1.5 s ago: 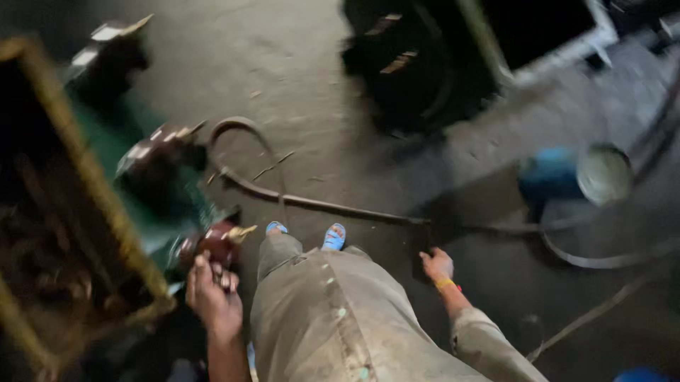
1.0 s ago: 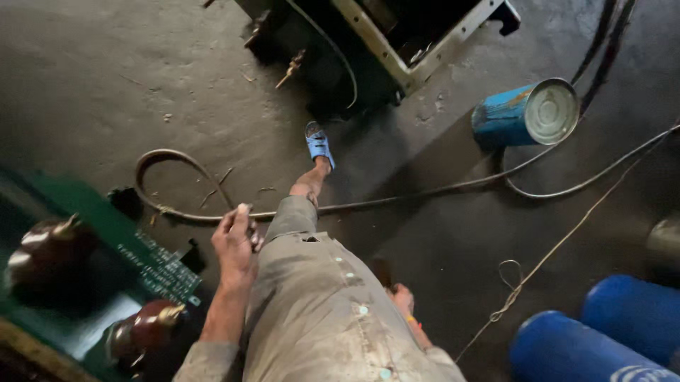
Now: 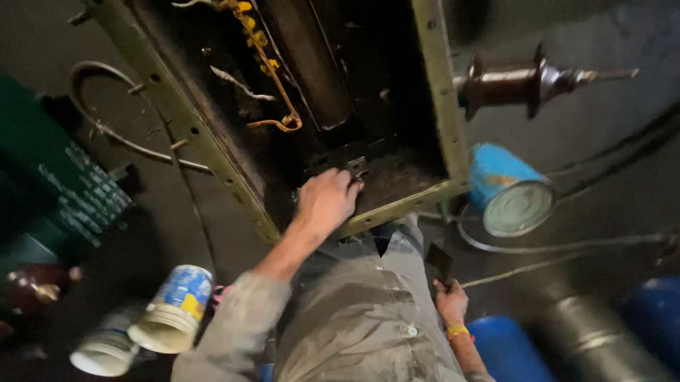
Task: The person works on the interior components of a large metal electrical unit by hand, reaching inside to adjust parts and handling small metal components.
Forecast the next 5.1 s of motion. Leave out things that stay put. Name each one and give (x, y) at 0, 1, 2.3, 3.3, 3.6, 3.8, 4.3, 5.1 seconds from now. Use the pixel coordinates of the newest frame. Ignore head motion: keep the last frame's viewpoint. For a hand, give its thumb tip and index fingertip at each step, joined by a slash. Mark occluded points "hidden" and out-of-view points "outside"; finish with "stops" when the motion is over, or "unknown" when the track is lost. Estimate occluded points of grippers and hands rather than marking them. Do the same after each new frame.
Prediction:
brown slotted metal angle plate: (440, 262) (502, 235) (338, 163) (344, 155) (343, 153) (342, 151) (340, 156) (334, 154)
dark metal bracket with slotted tab: (356, 166) (353, 151) (160, 232) hidden hidden hidden hidden hidden
left hand: (360, 185)/(347, 185) (377, 181)/(360, 177) (175, 254)/(177, 260) (229, 201)/(233, 201) (227, 196)/(236, 201) (225, 197)/(236, 204) (222, 193)/(230, 193) (230, 204)/(238, 207)
right hand: (434, 275)/(446, 279) (498, 248)/(509, 254) (365, 180)/(357, 174) (378, 175)/(364, 156) (363, 174)/(352, 162) (364, 173)/(350, 160) (367, 183)/(348, 169) (356, 173)/(350, 159)

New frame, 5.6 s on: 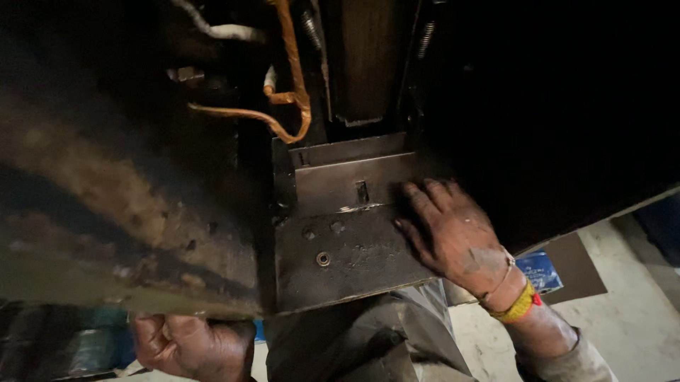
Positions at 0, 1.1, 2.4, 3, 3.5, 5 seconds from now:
brown slotted metal angle plate: (351, 172) (353, 171) (355, 173) (358, 174) (358, 169) (346, 151)
left hand: (177, 297)/(179, 276) (179, 301)/(190, 285) (175, 295)/(190, 285) (166, 299)/(171, 267) (168, 294)/(183, 272) (171, 268)/(182, 259)
right hand: (403, 222)/(409, 183) (390, 217)/(370, 191) (396, 220)/(374, 191) (401, 233)/(375, 197) (395, 225)/(367, 186) (387, 190)/(370, 166)

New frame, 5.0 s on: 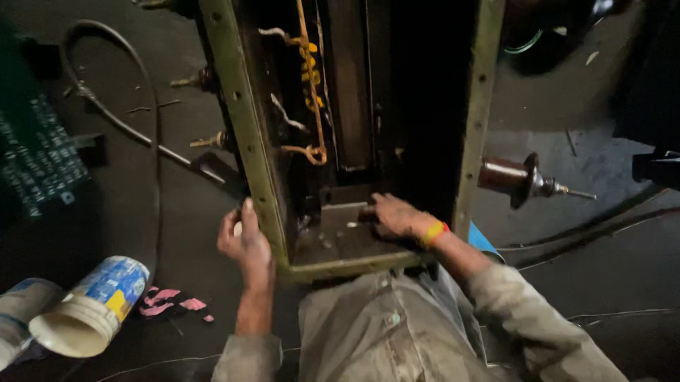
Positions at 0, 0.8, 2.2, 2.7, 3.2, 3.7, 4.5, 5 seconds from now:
brown slotted metal angle plate: (348, 202) (349, 208) (362, 219) stops
dark metal bracket with slotted tab: (221, 175) (209, 205) (379, 142) hidden hidden hidden hidden hidden
handful of washers, nuts and bolts: (239, 228) hidden hidden (293, 220) (288, 224) (330, 229) (343, 219) (318, 224)
left hand: (245, 205)/(249, 211) (229, 216)/(233, 221) (382, 173)/(375, 175) (300, 212)/(306, 197) (282, 210)/(295, 197) (309, 212)/(333, 201) (327, 219)/(345, 209) (310, 213)/(317, 213)
right hand: (377, 229)/(365, 213) (371, 221)/(363, 213) (379, 189)/(390, 151) unknown

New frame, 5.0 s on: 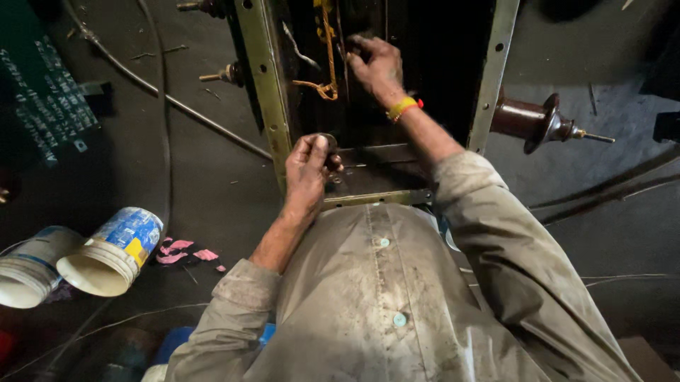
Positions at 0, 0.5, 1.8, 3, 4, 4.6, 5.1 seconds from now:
brown slotted metal angle plate: (374, 152) (374, 152) hidden hidden (362, 146) (351, 150) (352, 153)
handful of washers, nuts and bolts: (328, 152) (331, 148) (358, 151) (358, 144) hidden hidden hidden
left hand: (321, 139)/(328, 142) (324, 136)/(330, 142) (353, 144)/(360, 141) (339, 137)/(355, 133) (330, 121)/(334, 111) (319, 115)/(316, 111) (321, 130)/(316, 123)
right hand: (349, 57)/(355, 37) (357, 55)/(337, 24) (367, 156)/(360, 138) (370, 155)/(365, 135) (377, 148)/(375, 135) (367, 166)/(373, 153) (371, 167)/(379, 154)

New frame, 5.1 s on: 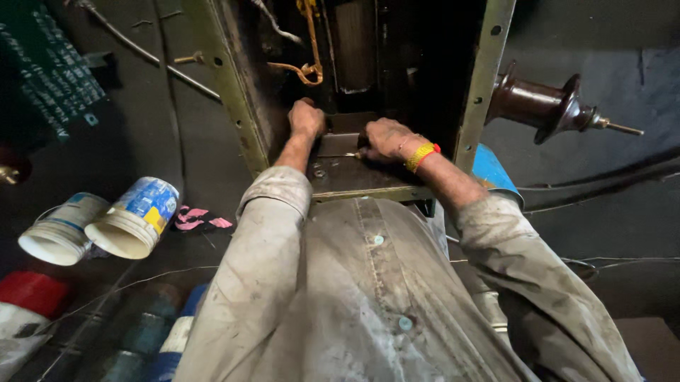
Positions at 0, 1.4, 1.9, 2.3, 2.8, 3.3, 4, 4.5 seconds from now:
brown slotted metal angle plate: (345, 136) (350, 137) (347, 136) (346, 137) (347, 135) (347, 138) (347, 135) (370, 143)
left hand: (316, 109)/(311, 101) (324, 90)/(328, 87) (327, 87)/(326, 98) (328, 86)/(311, 102) (326, 81)/(321, 98) (327, 84)/(327, 93) (332, 94)/(326, 101) (333, 112)/(321, 112)
right hand: (359, 156)/(369, 142) (367, 154)/(376, 148) (360, 158)/(369, 145) (363, 156)/(371, 147) (366, 155)/(373, 145) (364, 156)/(369, 148) (363, 157)/(364, 143) (395, 157)/(394, 139)

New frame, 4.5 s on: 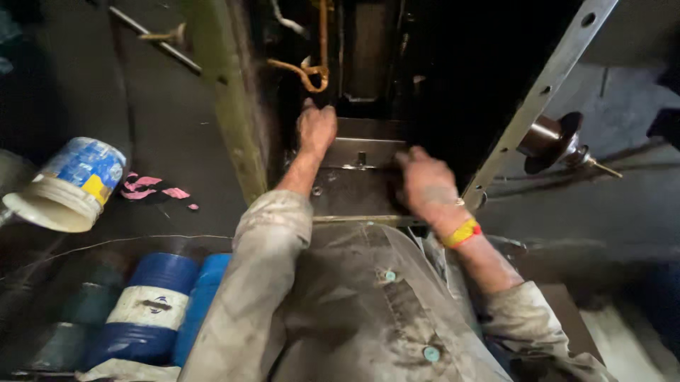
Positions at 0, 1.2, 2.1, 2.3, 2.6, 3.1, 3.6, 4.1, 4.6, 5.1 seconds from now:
small metal bolt: hidden hidden (382, 173) (365, 120) (350, 93) (350, 108) (350, 123) (355, 140) (334, 134) hidden
left hand: (325, 109)/(311, 105) (326, 122)/(318, 116) unknown
right hand: (396, 179)/(396, 159) (374, 158)/(381, 147) (397, 163)/(390, 153) (370, 106)/(367, 93) (351, 101)/(355, 86) (331, 135)/(325, 115) (345, 133)/(343, 116) (357, 120)/(349, 125) (339, 138)/(334, 121) (332, 132)/(321, 118)

